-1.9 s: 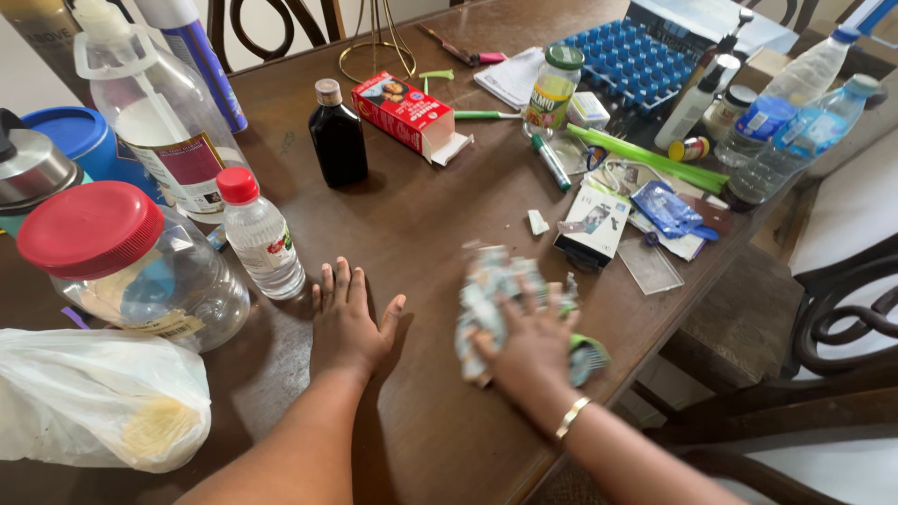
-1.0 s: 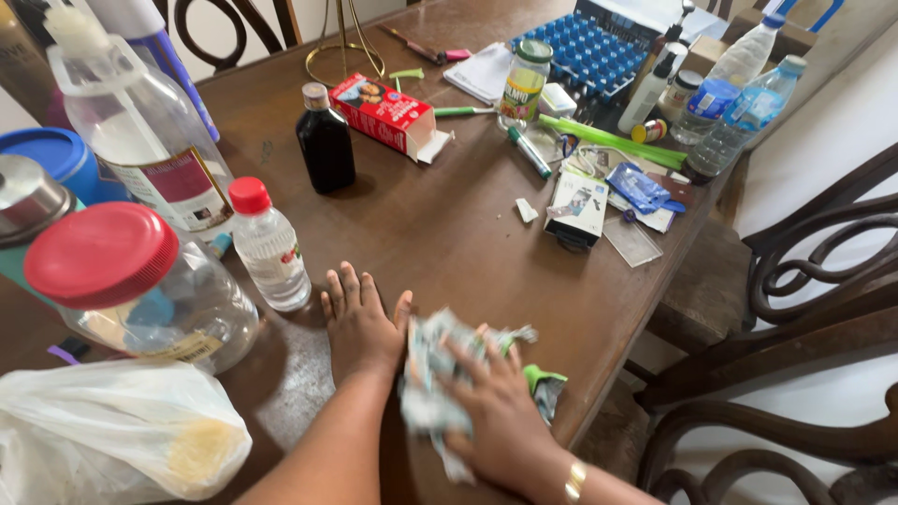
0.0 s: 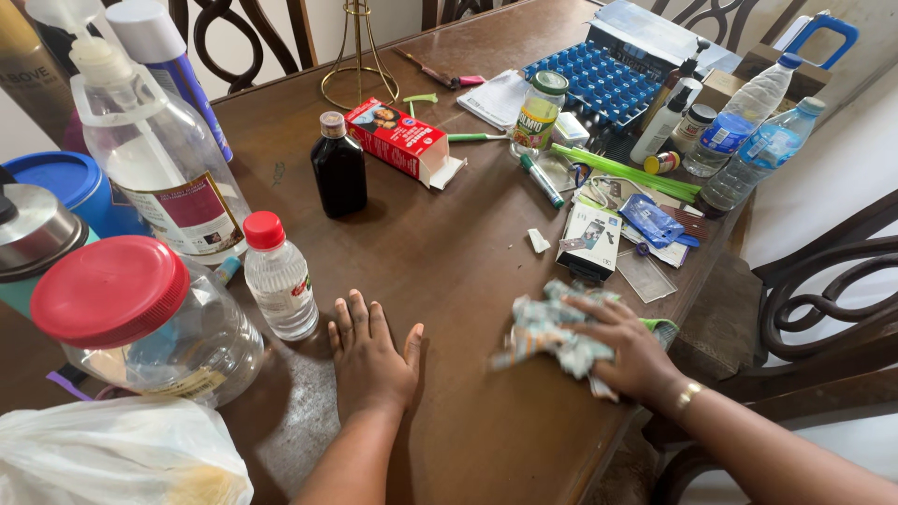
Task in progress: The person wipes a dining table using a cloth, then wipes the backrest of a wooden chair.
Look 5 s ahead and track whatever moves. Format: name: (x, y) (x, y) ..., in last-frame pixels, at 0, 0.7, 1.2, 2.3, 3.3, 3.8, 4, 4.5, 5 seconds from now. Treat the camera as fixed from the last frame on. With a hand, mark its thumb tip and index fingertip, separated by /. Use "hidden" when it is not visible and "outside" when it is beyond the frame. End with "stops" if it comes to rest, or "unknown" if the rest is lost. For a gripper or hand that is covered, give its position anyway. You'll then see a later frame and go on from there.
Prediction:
grey and green patterned cloth: (568, 334) (464, 297) (493, 433) (463, 294) (457, 305) (408, 226) (461, 217) (465, 301) (475, 340)
left hand: (418, 326)/(370, 301) (416, 328)/(367, 304) (413, 326)/(366, 303) (422, 331)/(364, 295) (402, 289)/(361, 260) (425, 283)/(379, 241) (422, 281)/(381, 251) stops
right hand: (589, 372)/(552, 339) (440, 329)/(448, 282) (518, 497)/(478, 451) (433, 336)/(445, 280) (432, 360)/(425, 303) (404, 269)/(390, 229) (439, 247)/(443, 215) (458, 354)/(443, 302) (456, 382)/(448, 336)

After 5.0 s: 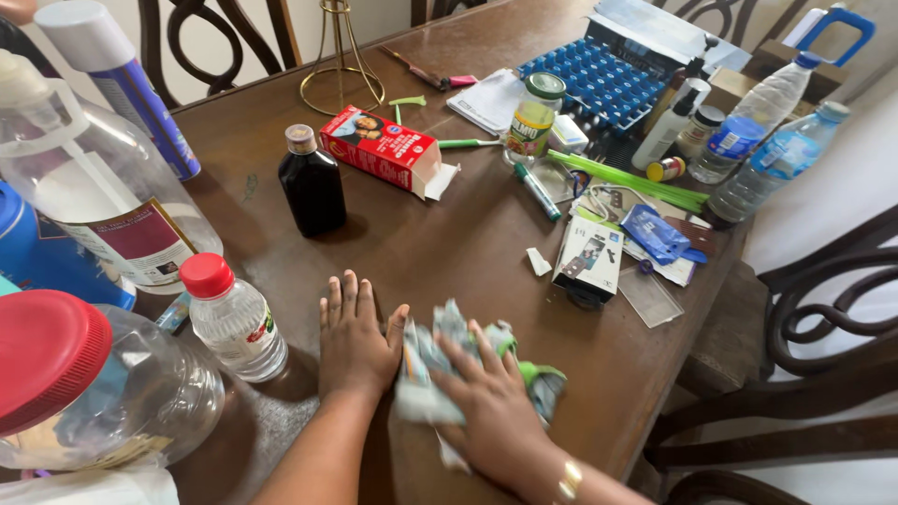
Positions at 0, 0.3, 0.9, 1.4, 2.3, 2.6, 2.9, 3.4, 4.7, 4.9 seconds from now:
grey and green patterned cloth: (463, 376) (571, 321) (567, 399) (499, 491) (525, 393) (515, 281) (511, 284) (458, 320) (469, 304) (469, 304)
right hand: (441, 425)/(433, 372) (560, 360)/(555, 312) (583, 452)/(574, 408) outside (531, 458)/(537, 396) (514, 328)/(513, 282) (485, 319)/(504, 271) (452, 284)/(454, 233) (509, 234)/(510, 227) (531, 215)/(534, 209)

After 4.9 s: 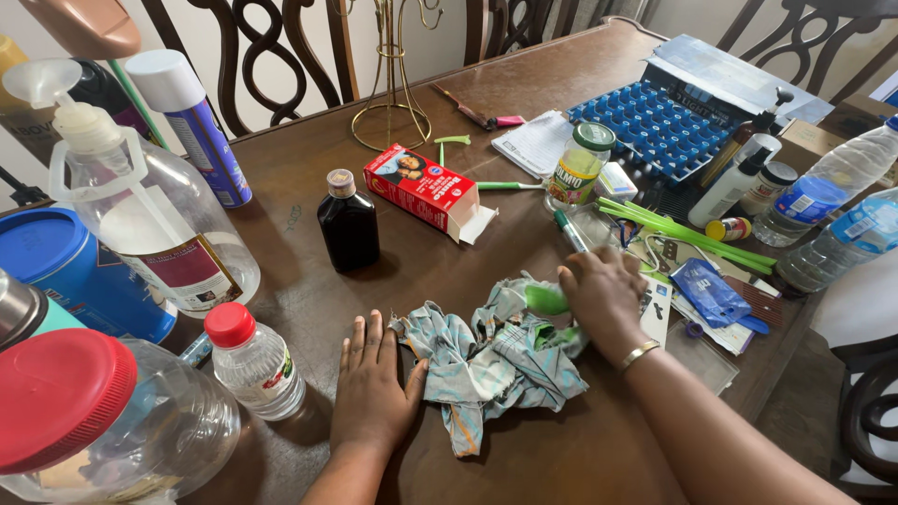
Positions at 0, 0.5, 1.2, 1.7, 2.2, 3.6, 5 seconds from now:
grey and green patterned cloth: (488, 359) (488, 359) (488, 359) (488, 359) (572, 355) (569, 274) (688, 327)
white electronics box: (652, 311) (623, 297) (631, 311) (537, 293) (458, 311) (592, 391) (454, 355)
left hand: (424, 360)/(385, 326) (425, 361)/(386, 328) (430, 373)/(408, 321) (532, 285)/(548, 302) (441, 298)/(435, 300) (575, 316)/(557, 306) (448, 320)/(440, 275)
right hand: (564, 274)/(568, 267) (615, 301)/(638, 280) (638, 299)/(624, 298) (551, 332)/(555, 274) (578, 383)/(586, 343) (604, 331)/(617, 295) (806, 272)/(758, 262)

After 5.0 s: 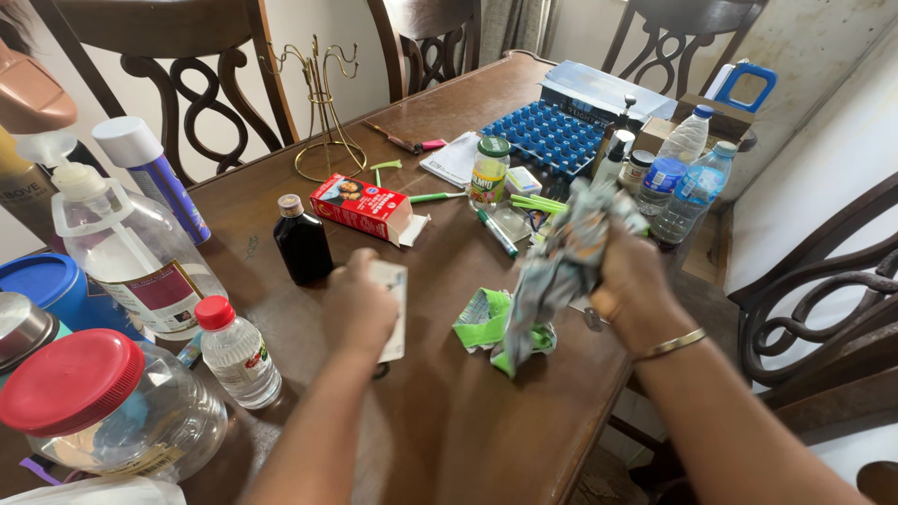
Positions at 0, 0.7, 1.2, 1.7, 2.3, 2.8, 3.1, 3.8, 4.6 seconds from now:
grey and green patterned cloth: (561, 267) (564, 192) (487, 333) (458, 269) (482, 252) (423, 258) (489, 250) (506, 268) (538, 284)
white electronics box: (389, 311) (285, 387) (290, 381) stops
left hand: (382, 289)/(372, 256) (342, 351)/(338, 318) (419, 332)/(398, 301) (400, 314)/(362, 282) (397, 309)/(360, 281) stops
right hand: (610, 207)/(585, 207) (630, 118)/(608, 108) (459, 372)/(463, 312) (432, 287)/(438, 251) (462, 256)/(466, 239) (379, 287)/(370, 263) (447, 263)/(445, 237) (486, 291)/(484, 265) (524, 314)/(524, 287)

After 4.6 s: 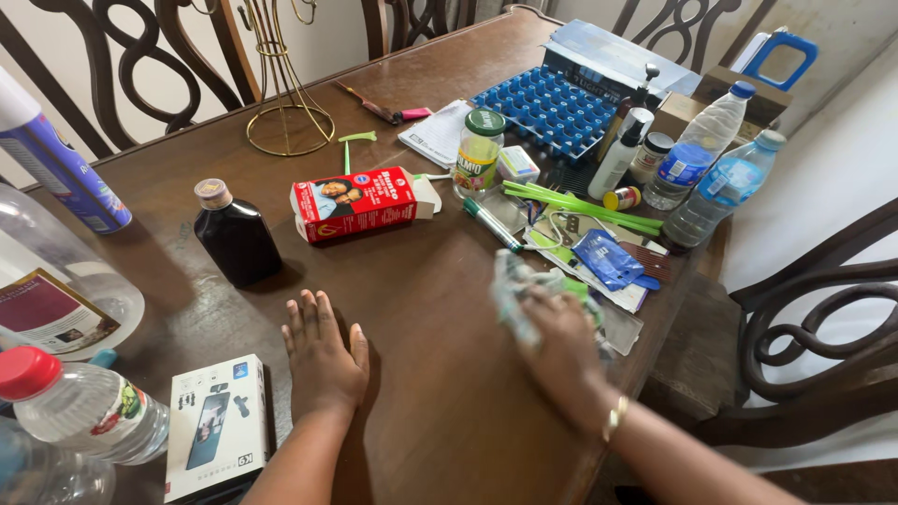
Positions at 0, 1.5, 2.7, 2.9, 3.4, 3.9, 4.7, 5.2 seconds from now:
grey and green patterned cloth: (536, 297) (442, 374) (457, 369) (457, 369) (457, 369) (457, 369) (481, 382) (484, 382)
clear flat plastic case: (619, 328) (619, 328) (619, 328) (579, 316) (569, 290) (543, 295) (533, 272) (519, 258)
left hand: (356, 326)/(316, 292) (366, 327)/(323, 295) (378, 326)/(322, 296) (378, 326)/(323, 296) (379, 326)/(324, 296) (382, 328)/(326, 295) (466, 352)/(462, 326) (491, 278)/(489, 264)
right hand: (518, 335)/(519, 303) (434, 339)/(439, 303) (554, 332)/(575, 288) (538, 325)/(565, 291) (569, 294)/(568, 279) (550, 305)/(549, 289) (543, 277)/(545, 272) (534, 260)/(527, 243)

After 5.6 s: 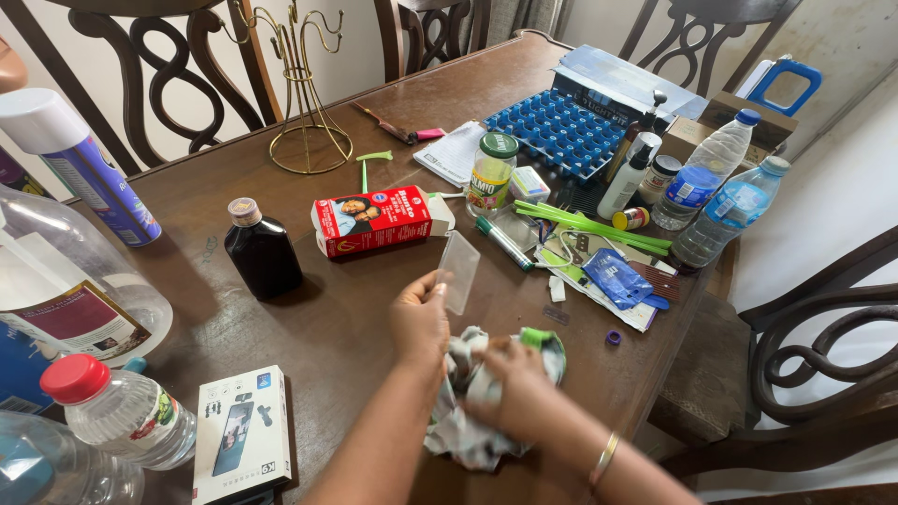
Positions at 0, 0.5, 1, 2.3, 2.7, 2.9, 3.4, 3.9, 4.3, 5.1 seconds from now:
grey and green patterned cloth: (488, 396) (529, 284) (571, 287) (526, 331) (420, 427) (443, 384) (423, 422) (451, 433) stops
clear flat plastic case: (457, 272) (502, 295) (512, 293) (394, 282) (315, 342) (308, 343) (327, 341) (304, 339) stops
small dark razor blade: (556, 316) (556, 316) (556, 316) (556, 316) (556, 316) (556, 316) (556, 316) (549, 319) (544, 322) (463, 291)
left hand: (445, 283)/(448, 271) (497, 288)/(494, 272) (475, 289)/(490, 267) (396, 281)/(397, 272) (311, 328)/(281, 299) (296, 337)/(274, 300) (310, 331)/(296, 299) (392, 362)/(376, 321) (392, 355)/(366, 318) (392, 357)/(378, 325)
right hand: (470, 408)/(471, 351) (534, 272)/(532, 247) (605, 266)/(573, 254) (543, 285)/(530, 277) (390, 472)/(383, 428) (415, 424)/(404, 393) (437, 446)/(429, 393) (562, 330)/(563, 302) (553, 331)/(556, 321) (466, 285)/(458, 277)

